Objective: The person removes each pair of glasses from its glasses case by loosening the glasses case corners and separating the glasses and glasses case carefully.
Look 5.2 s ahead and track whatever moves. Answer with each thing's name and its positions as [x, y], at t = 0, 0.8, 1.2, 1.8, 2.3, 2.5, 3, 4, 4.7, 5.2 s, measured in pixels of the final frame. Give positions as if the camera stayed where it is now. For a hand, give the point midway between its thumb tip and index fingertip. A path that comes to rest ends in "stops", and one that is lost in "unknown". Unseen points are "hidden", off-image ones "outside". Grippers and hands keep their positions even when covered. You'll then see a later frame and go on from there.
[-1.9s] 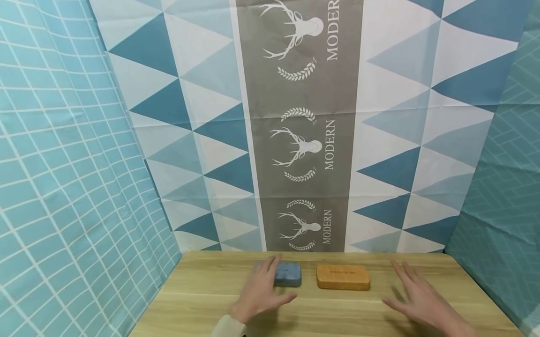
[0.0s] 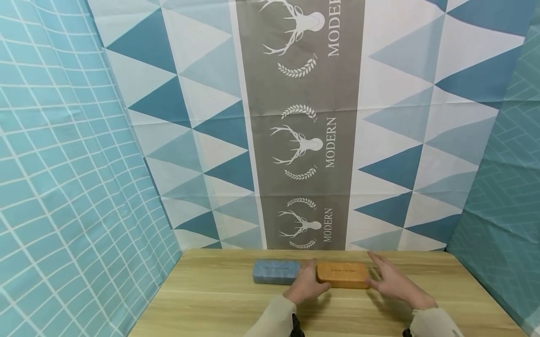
orange glasses case: [343, 274] [343, 275] [344, 277] [345, 283] [344, 291] [344, 294] [345, 303] [345, 312] stops
left hand: [320, 274] [321, 271] [323, 281] [323, 289] [323, 295] [322, 293] [322, 302] [320, 312] [317, 313] [315, 318]
right hand: [364, 269] [357, 274] [356, 279] [358, 286] [358, 295] [358, 297] [360, 305] [360, 315] stops

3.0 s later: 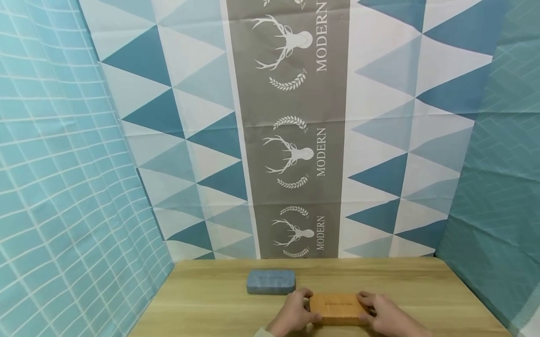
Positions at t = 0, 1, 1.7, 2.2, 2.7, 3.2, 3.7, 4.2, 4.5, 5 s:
orange glasses case: [338, 309] [339, 319] stops
left hand: [316, 309] [314, 320] [311, 321] [309, 326] [311, 329] [312, 330] stops
right hand: [353, 311] [354, 321] [356, 322] [356, 318] [356, 325] [356, 326] [356, 326] [354, 319] [354, 317] [354, 314]

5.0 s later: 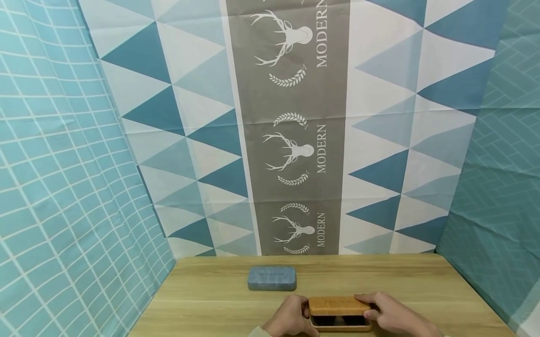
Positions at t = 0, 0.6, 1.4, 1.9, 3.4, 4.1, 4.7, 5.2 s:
right hand: [354, 310] [355, 309] [353, 303] [354, 298] [347, 295] [351, 299] [348, 304] [344, 310]

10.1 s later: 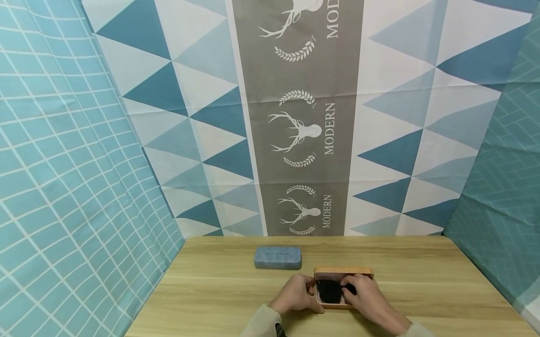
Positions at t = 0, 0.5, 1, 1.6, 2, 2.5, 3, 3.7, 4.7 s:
black sunglasses: [343, 290] [342, 291] [344, 294] [350, 300] [353, 312] [354, 324] stops
right hand: [338, 293] [336, 292] [340, 295] [347, 302] [350, 314] [350, 329] [348, 332] [347, 323] [360, 281]

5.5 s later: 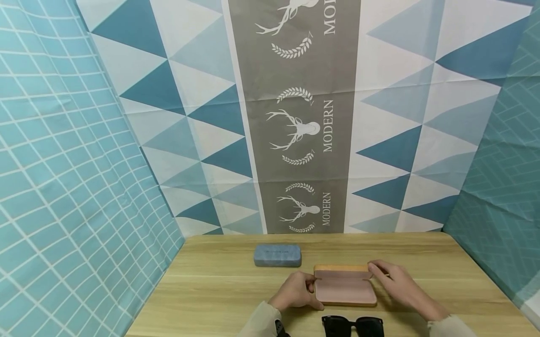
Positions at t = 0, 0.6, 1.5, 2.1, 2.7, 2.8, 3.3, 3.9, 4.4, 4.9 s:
left hand: [317, 303] [319, 302] [315, 304] [315, 305] [315, 304] [315, 304] [316, 304] [316, 301] [319, 289] [320, 292]
right hand: [365, 266] [363, 271] [358, 278] [360, 281] [360, 286] [360, 288] [362, 296] [364, 295] stops

